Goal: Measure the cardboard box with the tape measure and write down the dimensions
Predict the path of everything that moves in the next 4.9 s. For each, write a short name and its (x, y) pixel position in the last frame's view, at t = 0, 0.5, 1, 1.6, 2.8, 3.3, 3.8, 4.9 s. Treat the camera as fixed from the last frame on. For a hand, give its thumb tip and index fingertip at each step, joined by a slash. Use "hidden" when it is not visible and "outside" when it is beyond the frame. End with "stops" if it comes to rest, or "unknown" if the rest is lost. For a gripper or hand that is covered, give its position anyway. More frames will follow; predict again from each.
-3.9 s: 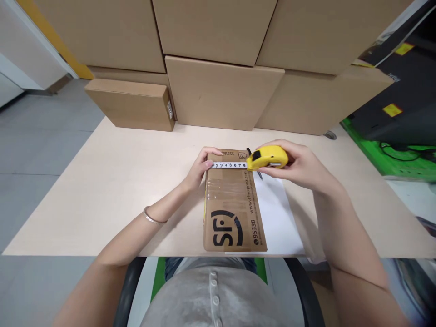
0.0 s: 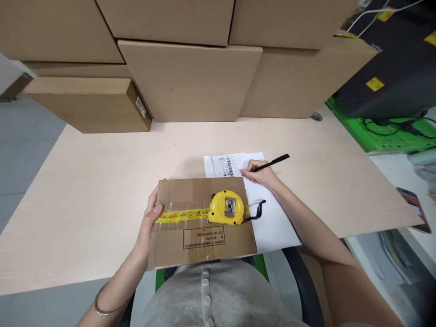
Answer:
yellow tape measure: (227, 208) (227, 208) (227, 208) (227, 208) (227, 208) (227, 208) (227, 208) (256, 203)
black pen: (268, 164) (267, 164) (270, 163) (269, 162) (269, 161) (248, 154) (227, 170) (227, 170)
right hand: (238, 171)/(252, 174) (239, 171)/(251, 174) (240, 170)/(252, 173) (241, 170)/(253, 173) (244, 170)/(255, 172) (239, 163)/(254, 173) (240, 174)/(242, 168) (252, 215)/(242, 194)

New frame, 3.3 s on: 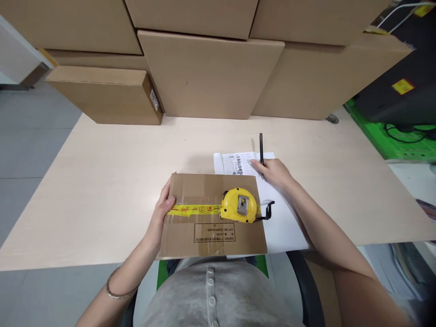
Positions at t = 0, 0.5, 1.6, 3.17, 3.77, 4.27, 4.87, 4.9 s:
small SF Express cardboard box: (213, 215) (216, 213) (215, 214) (221, 215) (217, 196) stops
yellow tape measure: (239, 205) (239, 205) (268, 202) (290, 190) (239, 189) (182, 187) (306, 191) (306, 190)
black pen: (262, 153) (243, 167) stops
left hand: (174, 192)/(177, 175) (175, 194)/(175, 174) (171, 209)/(186, 193) (164, 188)/(186, 177) (167, 198)/(179, 174) unknown
right hand: (249, 162)/(264, 173) (251, 172)/(252, 167) (263, 214)/(254, 193) (282, 183)/(275, 187) unknown

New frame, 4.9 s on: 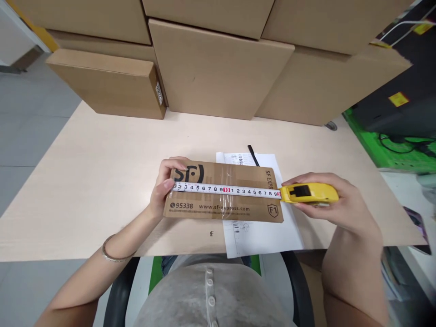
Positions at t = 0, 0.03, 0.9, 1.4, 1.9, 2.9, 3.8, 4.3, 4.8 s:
small SF Express cardboard box: (223, 192) (223, 192) (210, 196) (224, 204) (220, 203) (215, 202) (225, 216) (221, 205) (218, 204)
yellow tape measure: (310, 193) (310, 192) (322, 193) (257, 154) (211, 159) (270, 155) (292, 147) (253, 190) (243, 189)
left hand: (172, 181)/(183, 172) (172, 181)/(183, 172) (152, 222)/(165, 192) (217, 283)/(218, 223) unknown
right hand: (291, 204)/(294, 184) (291, 204)/(293, 184) (293, 189)/(299, 179) (256, 143)/(246, 152) (201, 167)/(198, 141) (253, 165)/(257, 138) (288, 137)/(279, 138) (247, 177)/(247, 179) (259, 201)/(252, 185)

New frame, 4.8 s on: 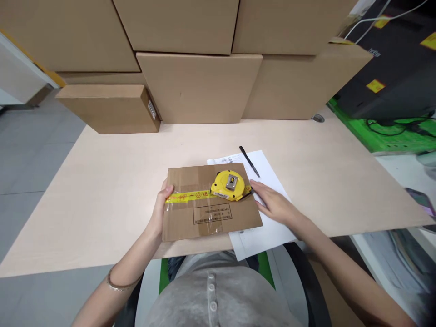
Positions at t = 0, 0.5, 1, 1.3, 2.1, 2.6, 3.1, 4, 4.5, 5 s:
black pen: (249, 162) (249, 162) (240, 134) (251, 135) (247, 139) (250, 143) (254, 145) (257, 147) (259, 149) (260, 150)
white printed paper sheets: (264, 221) (261, 201) (260, 185) stops
right hand: (253, 197)/(245, 182) (248, 167)/(244, 165) (239, 150)/(244, 160) (233, 160)/(243, 161) (234, 162)/(244, 165) (235, 163)/(246, 165) stops

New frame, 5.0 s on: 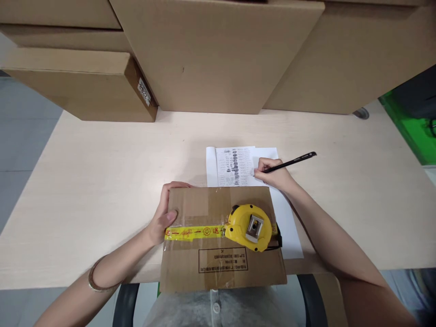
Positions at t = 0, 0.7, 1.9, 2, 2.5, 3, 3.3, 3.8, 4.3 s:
small SF Express cardboard box: (222, 238) (222, 238) (219, 240) (219, 239) (222, 237) (222, 237) (224, 258) (226, 230) (224, 236)
yellow tape measure: (250, 227) (250, 227) (275, 241) (307, 242) (312, 240) (314, 256) (194, 240) (380, 239) (362, 261)
black pen: (287, 163) (246, 173) stops
left hand: (175, 211)/(184, 189) (168, 217)/(187, 200) (171, 235)/(187, 217) (170, 234)/(186, 216) (170, 231)/(184, 215) (171, 230)/(185, 214) (165, 227)/(188, 207) (154, 192)/(179, 180) (133, 206)/(179, 183)
right hand: (252, 170)/(264, 173) (258, 173)/(270, 184) (276, 245)/(267, 224) (301, 243)/(299, 221) (308, 240)/(302, 220) (296, 259)/(295, 240) (193, 255)/(194, 228) (394, 207)/(318, 208) (346, 248)/(316, 230)

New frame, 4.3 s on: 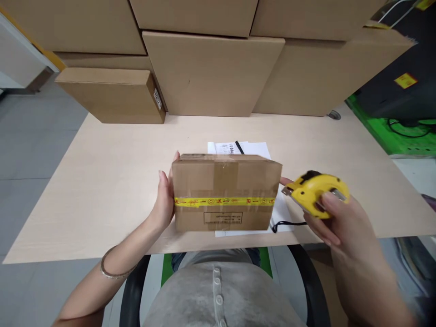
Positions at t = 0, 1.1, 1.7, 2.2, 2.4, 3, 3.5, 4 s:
small SF Express cardboard box: (225, 193) (227, 197) (225, 185) (223, 189) (210, 205) (225, 187) (225, 187) (225, 195)
yellow tape measure: (318, 193) (205, 177) (310, 181) (261, 174) (201, 190) (319, 197) (260, 141) (215, 149)
left hand: (158, 168)/(189, 159) (168, 181)/(184, 173) (172, 183)/(184, 171) (166, 181)/(182, 172) (135, 183)/(183, 173) (174, 203)/(181, 169) (223, 254)/(216, 213) (182, 139)/(213, 143)
right hand: (311, 191)/(294, 188) (198, 193)/(177, 177) (297, 195)/(297, 176) (253, 189)/(238, 162) (209, 190)/(187, 181) (311, 200)/(304, 193) (253, 139)/(255, 148) (207, 162)/(194, 142)

